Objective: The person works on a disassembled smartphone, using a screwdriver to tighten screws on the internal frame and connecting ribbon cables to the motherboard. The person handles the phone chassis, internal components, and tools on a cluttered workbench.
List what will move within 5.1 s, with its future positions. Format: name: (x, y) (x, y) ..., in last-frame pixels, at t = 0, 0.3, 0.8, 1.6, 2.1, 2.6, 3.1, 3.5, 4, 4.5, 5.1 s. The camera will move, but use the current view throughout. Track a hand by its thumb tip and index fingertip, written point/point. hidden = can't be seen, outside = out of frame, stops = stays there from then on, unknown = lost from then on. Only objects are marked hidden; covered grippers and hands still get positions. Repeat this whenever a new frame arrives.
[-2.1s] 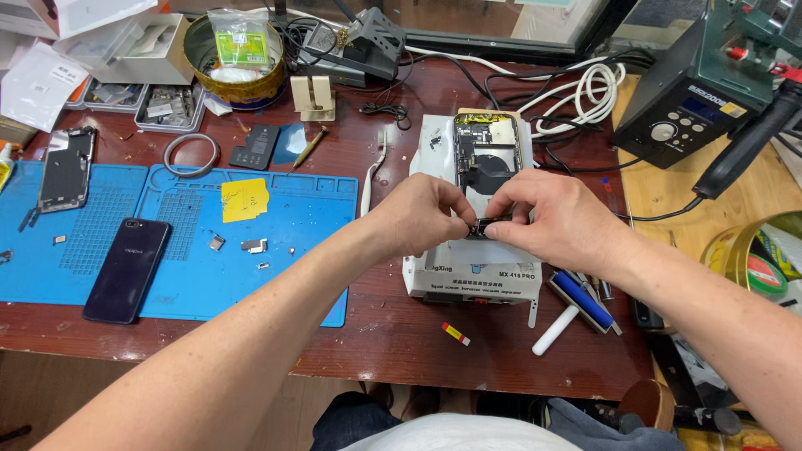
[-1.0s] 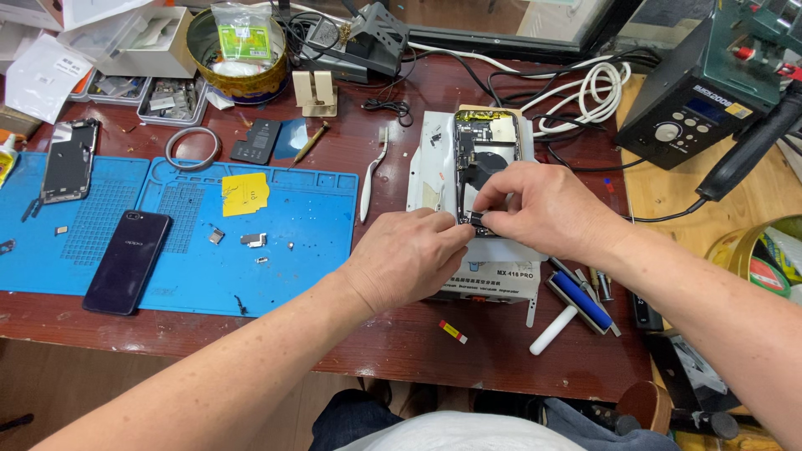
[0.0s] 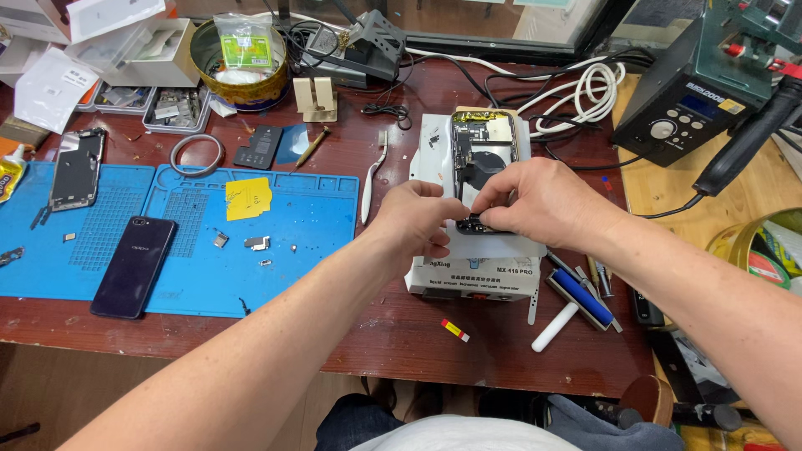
left hand: (463, 214)/(441, 196) (468, 214)/(442, 192) (467, 216)/(445, 191) (465, 209)/(447, 200) (449, 197)/(434, 163) (463, 221)/(467, 206) (464, 225)/(465, 211) (472, 190)/(471, 183) (485, 160)/(485, 144) (406, 231)/(405, 225) (426, 253)/(426, 249)
right hand: (489, 222)/(481, 212) (489, 218)/(483, 210) (519, 193)/(517, 179) (509, 210)/(501, 179) (520, 186)/(508, 191) (524, 184)/(513, 193) (537, 178)/(524, 180) (556, 191)/(545, 178) (591, 211)/(592, 213) (591, 263)/(595, 260) (585, 254)/(591, 248)

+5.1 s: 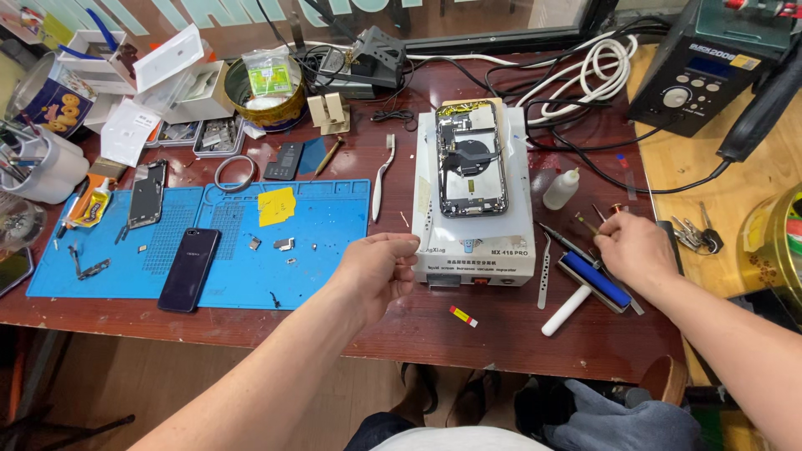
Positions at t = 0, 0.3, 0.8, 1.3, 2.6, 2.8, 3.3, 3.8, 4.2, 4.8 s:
gold precision screwdriver: (328, 157) (328, 157) (328, 157) (328, 157) (376, 219) (368, 224) (421, 198) (525, 207) (542, 215) (562, 191)
dull brass screwdriver: (588, 227) (604, 213) (590, 210) (587, 244) hidden hidden hidden hidden hidden hidden
left hand: (414, 245)/(416, 242) (417, 239)/(420, 237) (401, 247)/(405, 247) (327, 251)/(327, 254) (311, 245)/(313, 252) (291, 257)/(300, 263) (315, 227)/(319, 240) (404, 236)/(410, 250) (451, 247)/(457, 265) (464, 244)/(454, 229)
right hand: (595, 238)/(603, 231) (599, 219)/(607, 210) (599, 226)/(616, 222) (602, 203)/(600, 216) (313, 197)/(315, 208) (298, 209)/(302, 216) (342, 191)/(339, 195) (476, 188)/(471, 197) (498, 208)/(500, 216) (520, 192)/(515, 188)

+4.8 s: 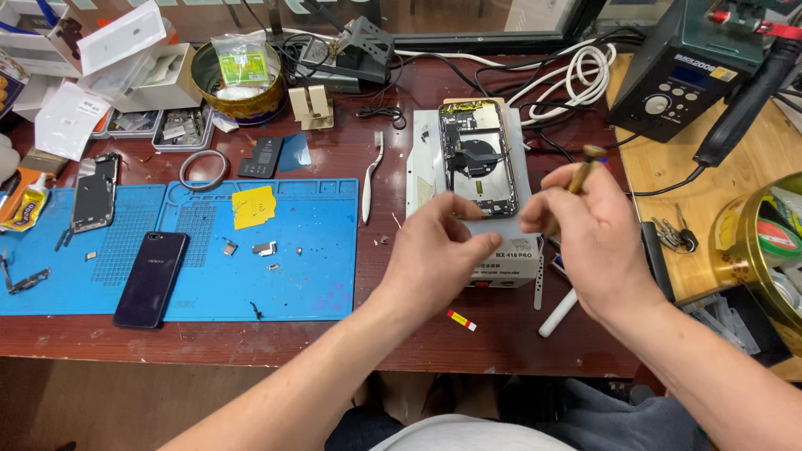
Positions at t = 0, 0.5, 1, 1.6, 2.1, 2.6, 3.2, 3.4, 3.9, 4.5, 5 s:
gold precision screwdriver: (571, 188) (523, 199) (530, 196) (534, 197) (537, 198) (538, 198) (542, 196) (534, 194) (518, 199) (517, 197) (513, 196)
left hand: (492, 241)/(478, 226) (475, 220)/(478, 210) (477, 221)/(481, 209) (481, 225)/(484, 211) (480, 225)/(483, 211) (480, 224)/(485, 211) (466, 225)/(471, 196) (464, 223)/(466, 189) (470, 222)/(461, 201) (470, 223)/(461, 205) (463, 230)/(465, 213)
right hand: (553, 188)/(546, 185) (498, 226)/(493, 208) (496, 225)/(499, 198) (500, 223)/(503, 207) (501, 224)/(506, 205) (506, 219)/(508, 204) (505, 226)/(506, 203) (498, 224)/(502, 206) (485, 222)/(491, 207) stops

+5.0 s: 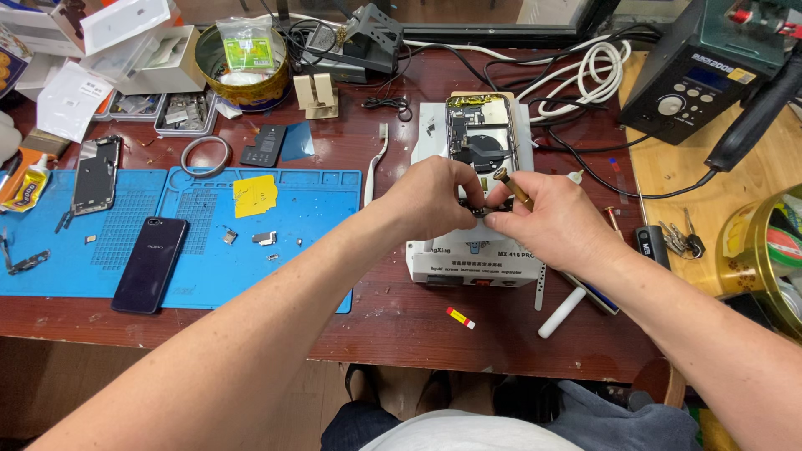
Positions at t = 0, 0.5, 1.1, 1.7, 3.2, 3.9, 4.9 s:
left hand: (468, 226)/(470, 210) (469, 210)/(467, 206) (468, 209)/(473, 205) (471, 225)/(473, 211) (476, 209)/(473, 204) (478, 208)/(480, 203) (473, 220)/(477, 205)

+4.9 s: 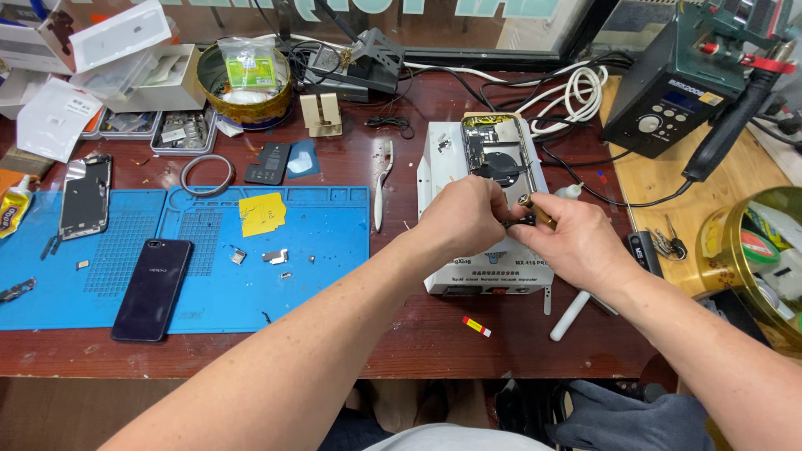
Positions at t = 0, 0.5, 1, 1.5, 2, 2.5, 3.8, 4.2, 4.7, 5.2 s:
gold precision screwdriver: (544, 217) (546, 215) (549, 214) (521, 180) (515, 180) stops
left hand: (499, 234)/(500, 220) (469, 228)/(462, 212) (474, 229)/(466, 219) (486, 231)/(474, 224) (484, 228)/(474, 222) (483, 215)/(471, 213) (487, 218)/(479, 213) stops
right hand: (515, 234)/(520, 217) (515, 234)/(522, 220) (519, 231)/(523, 220) (502, 212)/(514, 208) (498, 214)/(518, 208) (499, 206)/(518, 206) stops

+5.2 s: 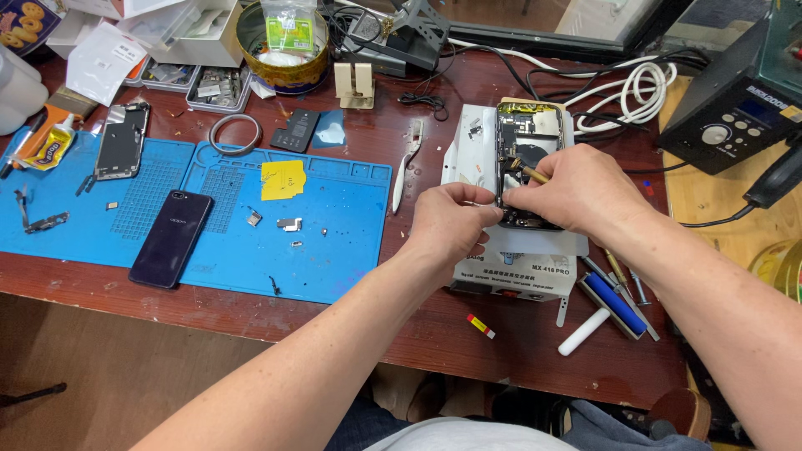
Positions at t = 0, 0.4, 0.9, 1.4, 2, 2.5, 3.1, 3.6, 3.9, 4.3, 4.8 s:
gold precision screwdriver: (536, 175) (539, 177) (540, 178) (543, 170) (542, 143) (531, 141) (528, 138) (527, 137) (531, 134) (558, 123) (622, 152)
left hand: (500, 215)/(493, 205) (501, 215)/(493, 205) (500, 216)/(492, 205) (497, 195)/(489, 197) (491, 181)/(487, 186) (495, 183)/(486, 177) (497, 184)/(498, 164) (499, 175)/(492, 165) (499, 162)/(494, 162) (497, 165)/(495, 157) (496, 170)/(508, 153)
right hand: (511, 202)/(541, 207) (513, 204)/(542, 207) (512, 201)/(541, 207) (517, 190)/(543, 198) (524, 164)/(533, 153) (516, 162)/(518, 145) (513, 161)/(515, 152) (511, 158)/(517, 143) (515, 153)/(517, 134) (543, 138)/(545, 129) (609, 134)/(604, 143)

